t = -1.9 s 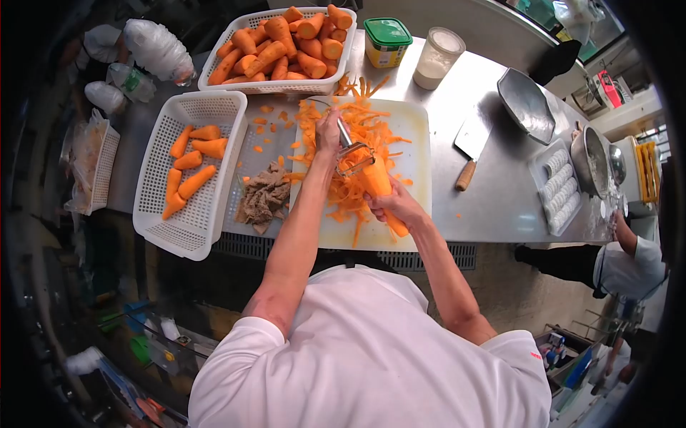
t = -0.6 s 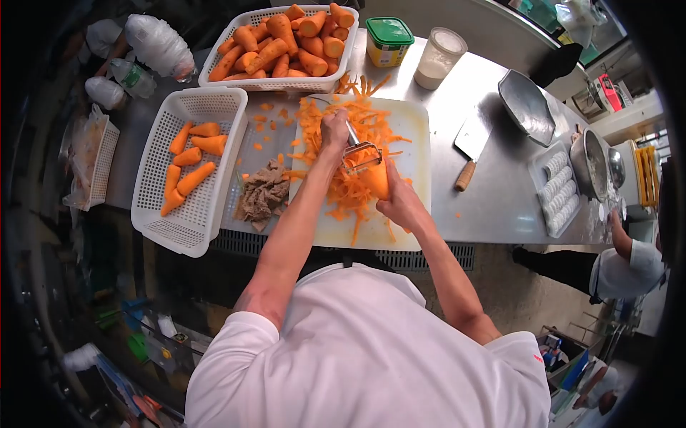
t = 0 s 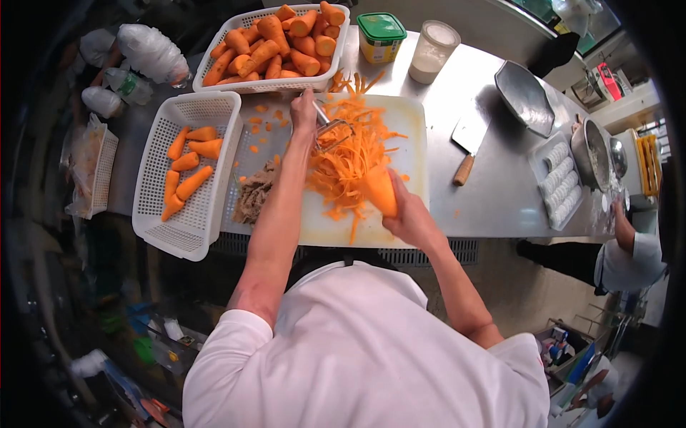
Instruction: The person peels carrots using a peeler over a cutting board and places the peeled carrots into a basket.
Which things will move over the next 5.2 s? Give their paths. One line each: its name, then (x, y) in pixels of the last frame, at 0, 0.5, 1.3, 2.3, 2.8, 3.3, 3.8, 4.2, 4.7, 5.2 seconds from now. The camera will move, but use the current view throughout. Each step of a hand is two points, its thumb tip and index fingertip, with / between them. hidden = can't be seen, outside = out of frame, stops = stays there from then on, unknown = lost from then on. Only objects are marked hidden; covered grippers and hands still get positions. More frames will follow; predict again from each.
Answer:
metal Y-shaped peeler: (327, 125) (341, 137) (352, 143) (344, 142) (326, 133) (330, 136) (323, 137) (329, 139) (286, 188) (285, 199)
large thick carrot: (381, 193) (375, 184) (372, 182) (367, 187) (372, 178) (374, 179) (369, 188) (372, 181) (323, 146) (193, 136)
left hand: (307, 88)/(315, 100) (328, 88)/(328, 99) (343, 106)/(342, 108) (329, 98)/(324, 101) (308, 104)/(304, 107) (305, 106)/(299, 108) (304, 102)/(297, 107) (306, 104)/(300, 107) (260, 157)/(260, 162) (258, 199)/(256, 199)
right hand: (388, 226)/(386, 174) (362, 193)/(371, 156) (381, 205)/(380, 157) (356, 198)/(363, 160) (371, 201)/(380, 160) (373, 198)/(376, 163) (356, 215)/(362, 174) (366, 206)/(371, 158) (295, 167)/(298, 130) (279, 76)/(288, 60)

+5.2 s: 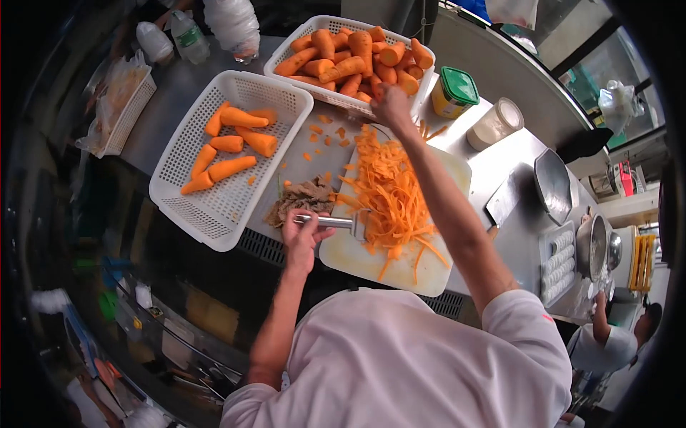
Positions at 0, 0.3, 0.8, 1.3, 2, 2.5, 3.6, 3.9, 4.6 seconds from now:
metal Y-shaped peeler: (341, 224) (344, 232) (348, 224) (453, 172) (428, 245) (426, 218) (434, 185) (435, 180) (418, 236)
long tapered carrot: (406, 82) (407, 80) (470, 94) (460, 188) (460, 189) (453, 187) (442, 200) stops
left hand: (314, 214)/(311, 213) (327, 231)/(318, 228) (342, 241)/(339, 220) (447, 194)/(450, 177) (419, 247)/(424, 232) (418, 240)/(423, 225) (430, 211)/(431, 196) (427, 202)/(430, 186) (406, 252)/(411, 237)
right hand: (367, 100)/(379, 87) (376, 94)/(389, 91) (487, 104)/(489, 78) (480, 168)/(458, 163) (481, 175)/(461, 165) (472, 175)/(450, 164) (463, 177)/(438, 168) (461, 177)/(438, 171) (463, 179)/(441, 175)

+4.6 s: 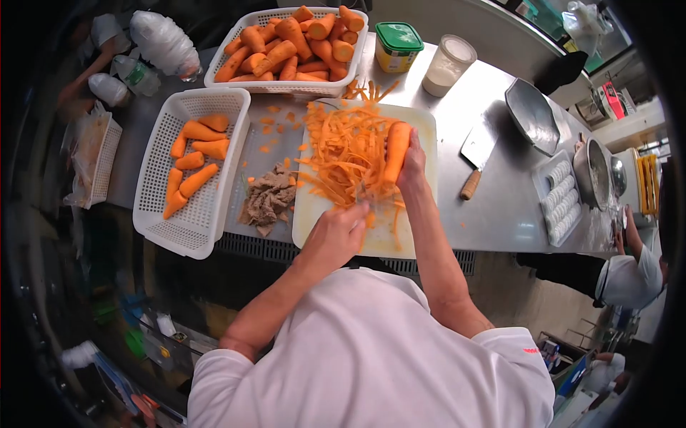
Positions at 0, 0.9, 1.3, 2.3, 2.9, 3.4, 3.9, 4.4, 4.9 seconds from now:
metal Y-shaped peeler: (371, 198) (377, 203) (375, 203) (372, 169) (375, 135) (378, 144) (379, 157) (336, 171) (339, 136)
long tapered carrot: (396, 152) (406, 147) (404, 150) (401, 150) (389, 158) (393, 153) (398, 149) (404, 161) (378, 197)
left hand: (362, 217)/(365, 200) (368, 229)/(374, 212) (371, 228)/(375, 212) (370, 199)/(375, 178) (372, 165)/(375, 147) (381, 177)/(380, 155) (380, 188)/(379, 169) (307, 181)/(307, 172) (315, 96)/(319, 105)
right hand: (417, 128)/(393, 130) (429, 126)/(405, 125) (426, 125)/(400, 122) (425, 131)/(398, 127) (415, 128)/(382, 126) (419, 124)/(391, 119) (425, 126)/(395, 123) (415, 147)/(397, 148) (371, 217)/(368, 189)

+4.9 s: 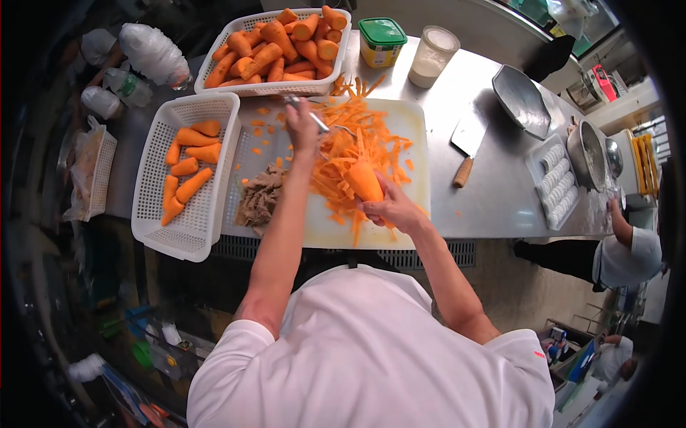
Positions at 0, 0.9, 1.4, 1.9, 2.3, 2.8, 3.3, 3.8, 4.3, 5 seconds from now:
metal Y-shaped peeler: (327, 131) (329, 132) (338, 142) (326, 134) (360, 154) (355, 155) (342, 144) (350, 152) (336, 141) (292, 184)
long tapered carrot: (368, 187) (367, 181) (373, 190) (367, 184) (369, 182) (367, 184) (365, 180) (358, 183) (362, 180) (314, 160)
left hand: (301, 94)/(306, 103) (307, 98)/(310, 110) (321, 106)/(324, 116) (312, 103)/(317, 113) (332, 109)/(336, 119) (333, 105)/(333, 114) (316, 108)/(321, 120) (334, 111)/(335, 122) (314, 104)/(319, 115) (266, 153)/(270, 163)
right hand: (362, 207)/(357, 180) (375, 199)/(374, 165) (364, 196)/(371, 166) (367, 205)/(372, 169) (374, 203)/(376, 172) (361, 203)/(366, 174) (370, 199)/(376, 171) (353, 201)/(358, 172) (365, 199)/(370, 165) (319, 180)/(320, 143)

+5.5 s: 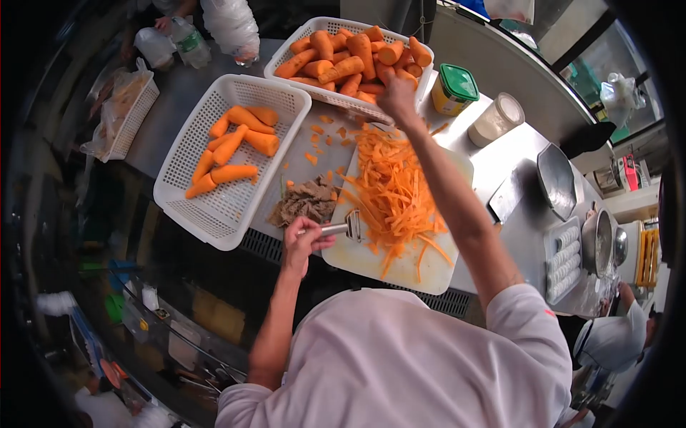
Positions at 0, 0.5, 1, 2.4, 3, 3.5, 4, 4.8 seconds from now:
metal Y-shaped peeler: (338, 228) (338, 243) (429, 160) (451, 172) (433, 222) (447, 182) (445, 174) (442, 173)
short stubby carrot: (406, 78) (416, 65) (449, 169) (448, 189) (455, 187) (450, 189) (446, 188) (444, 188)
left hand: (318, 226)/(318, 227) (331, 256)/(327, 242) (419, 177)/(422, 155) (442, 191)/(447, 174) (423, 241)/(430, 223) (437, 204)/(440, 186) (438, 196)/(441, 180) (434, 202)/(437, 185)
right hand: (380, 89)/(382, 77) (411, 72)/(415, 55) (473, 154)/(453, 150) (475, 169)/(453, 166) (480, 174)/(460, 169) (479, 176)/(457, 167) (473, 170)/(447, 166) (470, 171)/(444, 164)

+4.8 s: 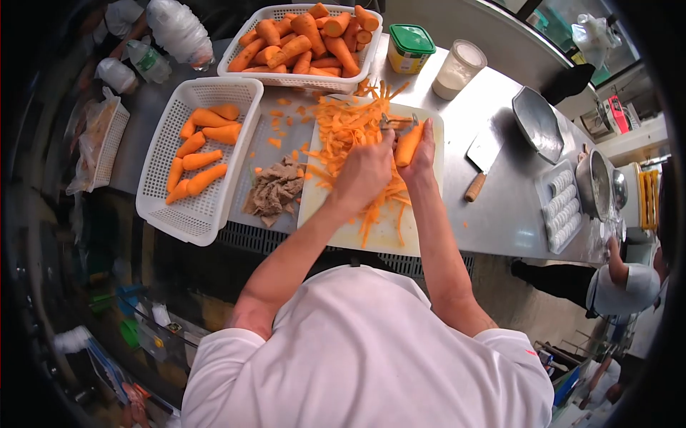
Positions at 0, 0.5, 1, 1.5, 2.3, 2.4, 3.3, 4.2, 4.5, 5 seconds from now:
metal Y-shaped peeler: (393, 124) (392, 150) (388, 179) (394, 144) (390, 173) (394, 134) (395, 121) (390, 133) (392, 128) (354, 174)
left hand: (390, 155)/(391, 138) (385, 170)/(388, 152) (380, 181)/(385, 165) (385, 169)/(389, 153) (384, 196)/(391, 177) (387, 162)/(390, 143) (391, 146)/(392, 129) (387, 156)/(388, 138) (387, 157)/(387, 141) (337, 184)/(342, 172)
right hand: (432, 120)/(402, 118) (436, 125)/(410, 120) (439, 126)/(414, 125) (440, 129)/(418, 124) (443, 130)/(420, 123) (441, 123)/(416, 120) (428, 122)/(402, 122) (433, 122)/(406, 120) (433, 129)/(407, 123) (429, 131)/(410, 129)

